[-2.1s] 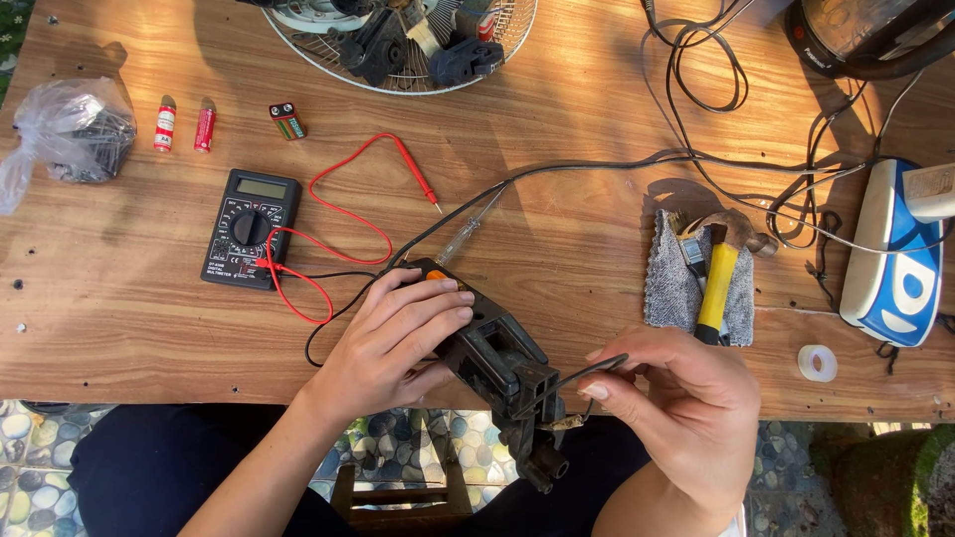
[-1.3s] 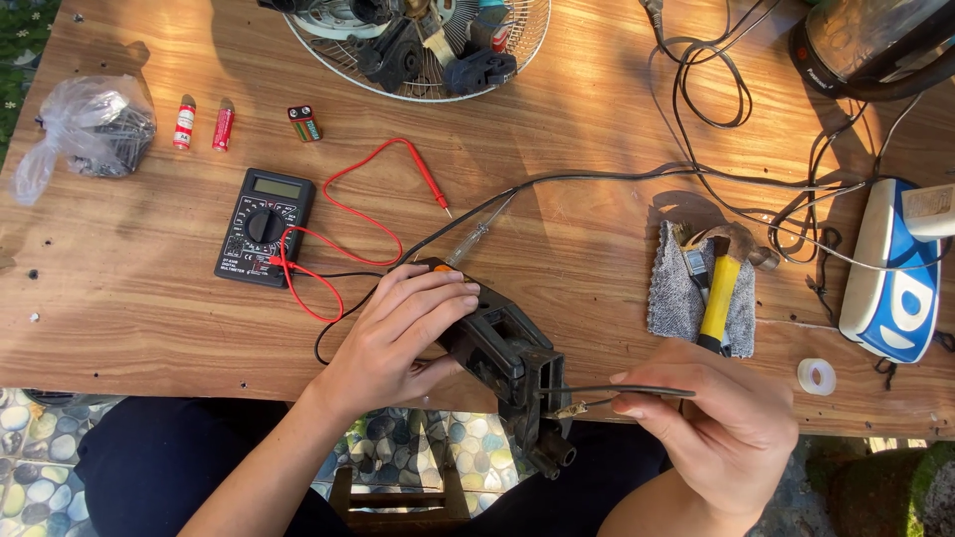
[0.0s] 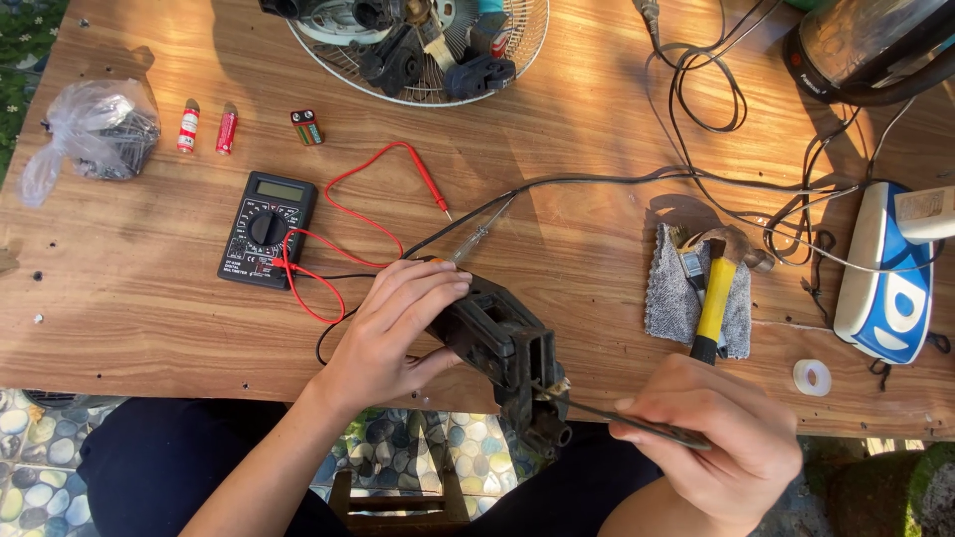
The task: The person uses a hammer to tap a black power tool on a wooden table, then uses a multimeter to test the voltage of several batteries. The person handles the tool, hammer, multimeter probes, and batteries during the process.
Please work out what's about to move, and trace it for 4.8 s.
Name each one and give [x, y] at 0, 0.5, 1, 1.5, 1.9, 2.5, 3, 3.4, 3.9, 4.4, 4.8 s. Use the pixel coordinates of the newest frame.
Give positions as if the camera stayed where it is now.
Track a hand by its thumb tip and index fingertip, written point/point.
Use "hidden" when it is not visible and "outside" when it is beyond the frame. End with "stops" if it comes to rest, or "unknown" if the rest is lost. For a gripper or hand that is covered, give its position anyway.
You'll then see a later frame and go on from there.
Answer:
black power tool with orange labels: [495, 343] [484, 326] [471, 305] [483, 304] [488, 303] [483, 311] [485, 307] [470, 302] [469, 304] [474, 303] [330, 248]
left hand: [471, 347]/[465, 290] [464, 336]/[446, 271] [467, 330]/[443, 248] [477, 329]/[452, 251] [476, 331]/[453, 251] [481, 334]/[459, 259] [480, 331]/[455, 253] [475, 328]/[445, 248] [476, 330]/[446, 250] [472, 332]/[440, 250] [381, 293]/[336, 220]
right hand: [613, 432]/[631, 414] [551, 434]/[558, 413] [622, 411]/[613, 310] [619, 371]/[619, 369] [648, 395]/[668, 350] [631, 384]/[644, 369] [672, 358]/[685, 356] [660, 377]/[681, 384] [646, 362]/[664, 365] [711, 387]/[716, 285] [623, 305]/[611, 251]

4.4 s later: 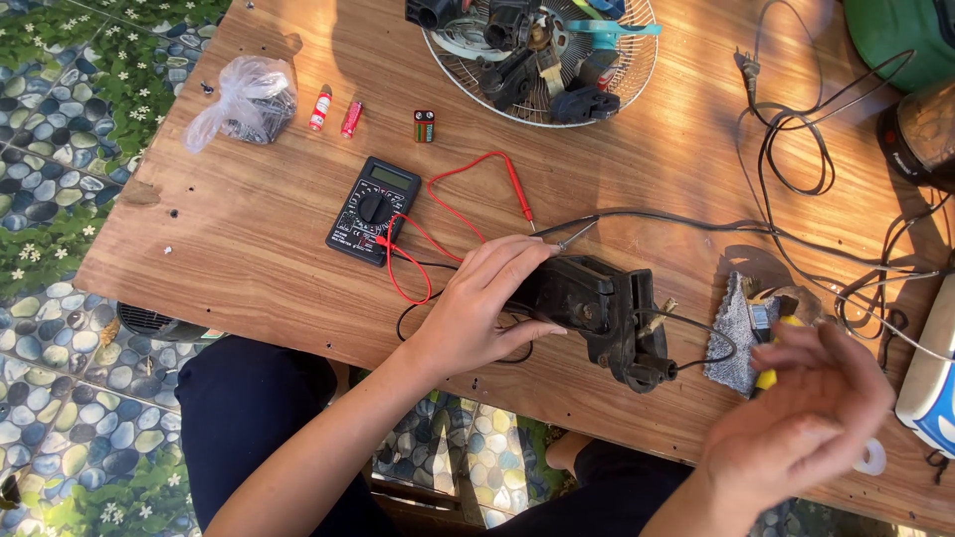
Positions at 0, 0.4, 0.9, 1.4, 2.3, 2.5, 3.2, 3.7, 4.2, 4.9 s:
black power tool with orange labels: [585, 303] [470, 229] [501, 245] [683, 232] [762, 228] [773, 208] [690, 81] [682, 93] stops
left hand: [564, 332]/[553, 251] [502, 278]/[469, 207] [490, 282]/[506, 235] [525, 300]/[544, 231] [579, 415]/[591, 369] [577, 427]/[592, 360] [571, 436]/[590, 363] [550, 506]/[601, 387] [601, 500]/[625, 443] [506, 317]/[474, 305]
right hand: [821, 417]/[822, 329] [720, 332]/[706, 282] [515, 377]/[571, 280] [646, 339]/[638, 295] [709, 289]/[701, 278] [729, 250]/[708, 249] [698, 114]/[723, 116] [612, 355]/[586, 293] [631, 435]/[658, 388] [645, 412]/[630, 368]

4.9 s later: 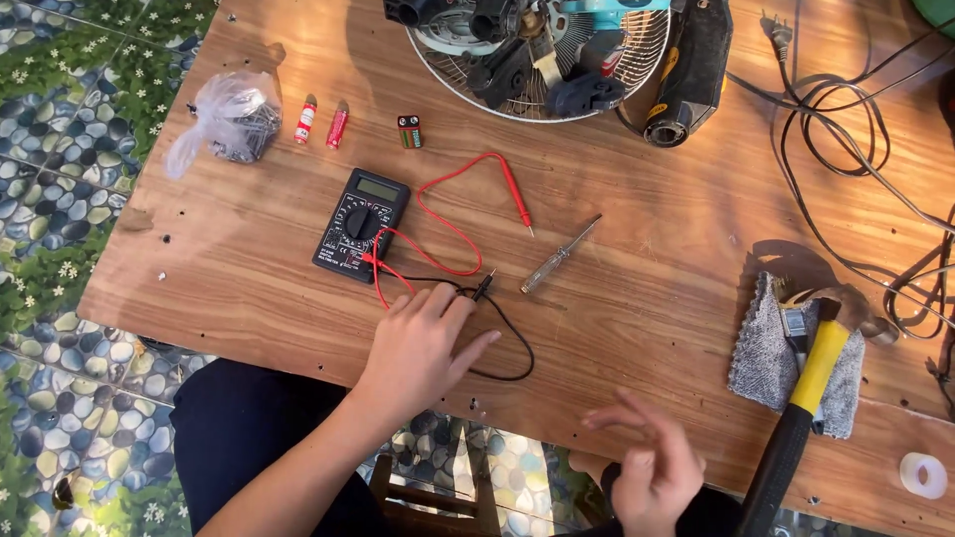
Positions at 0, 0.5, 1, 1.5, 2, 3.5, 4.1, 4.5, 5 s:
black multimeter probe: [477, 292] [494, 306] [549, 350] [642, 347] [647, 319] stops
black multimeter dial: [360, 222] [360, 222] [360, 222] [360, 222] [360, 222] [365, 238] [367, 243] [372, 243] [375, 240]
left hand: [495, 333]/[461, 322] [486, 318]/[470, 314] [539, 425]/[540, 388] [362, 252]/[334, 197] [371, 259]/[326, 196] [372, 242]/[352, 239] [375, 249]/[355, 244] [370, 249]/[357, 249] [382, 239]/[370, 236]
right hand: [638, 444]/[626, 391] [621, 393]/[611, 370] [554, 383]/[545, 343] [628, 349]/[641, 315] [653, 356]/[677, 313] [640, 346]/[664, 309] stops

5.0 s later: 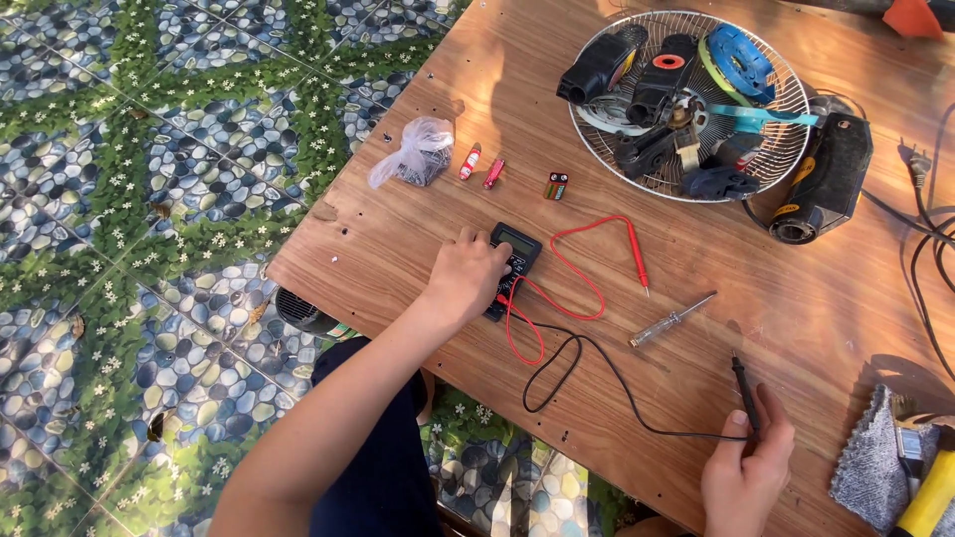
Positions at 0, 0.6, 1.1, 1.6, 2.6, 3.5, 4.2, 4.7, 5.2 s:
black multimeter probe: [745, 392] [745, 389] [742, 387] [743, 386] [717, 376] [749, 391] [763, 428] [781, 426] [808, 469]
red multimeter probe: [637, 255] [637, 255] [637, 255] [637, 255] [637, 255] [598, 313] [637, 335] stops
9-volt battery: [557, 185] [557, 185] [557, 185] [557, 185] [557, 185] [557, 185] [557, 185] [612, 230] [652, 351]
left hand: [505, 268]/[495, 263] [505, 264]/[491, 271] [502, 265]/[489, 276] [500, 265]/[487, 278] [601, 280]/[639, 267] [604, 320]/[611, 311] [553, 196]/[573, 150] [622, 242]/[618, 225] [655, 368]/[654, 335]
right hand: [741, 416]/[769, 391] [744, 413]/[769, 392] [742, 412]/[766, 391] [740, 413]/[764, 390] [715, 403]/[731, 389] [750, 421]/[737, 393] [761, 427]/[763, 407] [770, 421]/[785, 403] [798, 456]/[817, 455]

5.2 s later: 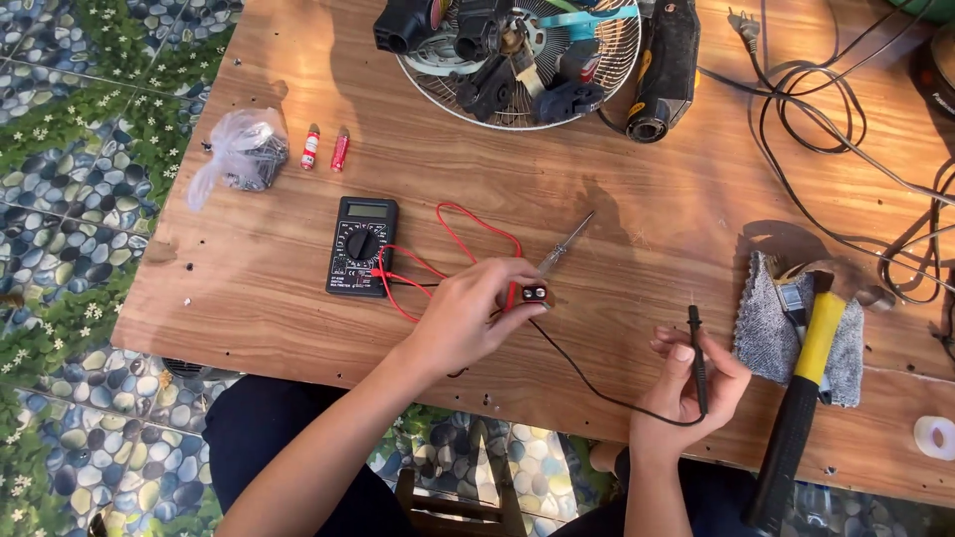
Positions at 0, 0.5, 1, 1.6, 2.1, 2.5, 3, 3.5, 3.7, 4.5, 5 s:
black multimeter probe: [697, 358] [657, 374] [617, 364] [630, 368] [637, 339] [607, 348] [602, 348] [600, 345] [646, 350] [638, 334] [625, 326]
red multimeter probe: [512, 291] [512, 291] [496, 298] [497, 265] [503, 265] [523, 286] [521, 286] [518, 284] [509, 281] [513, 284] [523, 281]
9-volt battery: [533, 294] [560, 314] [560, 314] [560, 314] [560, 314] [562, 315] [561, 316] [559, 314] stops
left hand: [541, 310]/[530, 278] [506, 286]/[509, 284] [492, 319]/[464, 334] [517, 284]/[516, 292] [521, 287]/[507, 304] [538, 310]/[522, 324] [537, 309]/[529, 321] [532, 305]/[523, 320] [532, 301]/[542, 292] [546, 302]/[553, 288] [547, 303]/[556, 291]
right hand: [686, 349]/[702, 342] [649, 371]/[645, 352] [611, 360]/[589, 350] [635, 373]/[606, 354] [610, 345]/[622, 309] [582, 354]/[592, 318] [584, 358]/[588, 321] [580, 355]/[590, 318] [628, 343]/[635, 317] [621, 326]/[614, 314] [610, 322]/[599, 313]

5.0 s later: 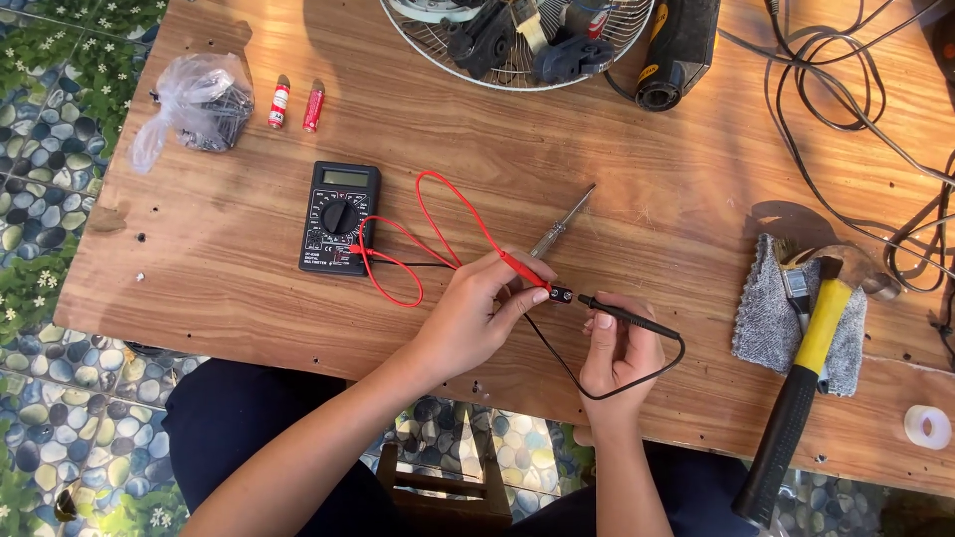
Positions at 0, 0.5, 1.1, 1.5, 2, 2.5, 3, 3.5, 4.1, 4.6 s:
red multimeter probe: [525, 272] [537, 275] [548, 273] [550, 275] [550, 277] [555, 279] [556, 278] [556, 274] [561, 277] [566, 281]
left hand: [544, 289]/[555, 276] [550, 290]/[564, 279] [556, 295]/[558, 288] [557, 295]/[545, 294] [555, 297]/[546, 293] [560, 298]/[551, 296] [557, 297]/[548, 293] [558, 295]/[549, 291] [559, 296]/[553, 289] [559, 295]/[561, 282]

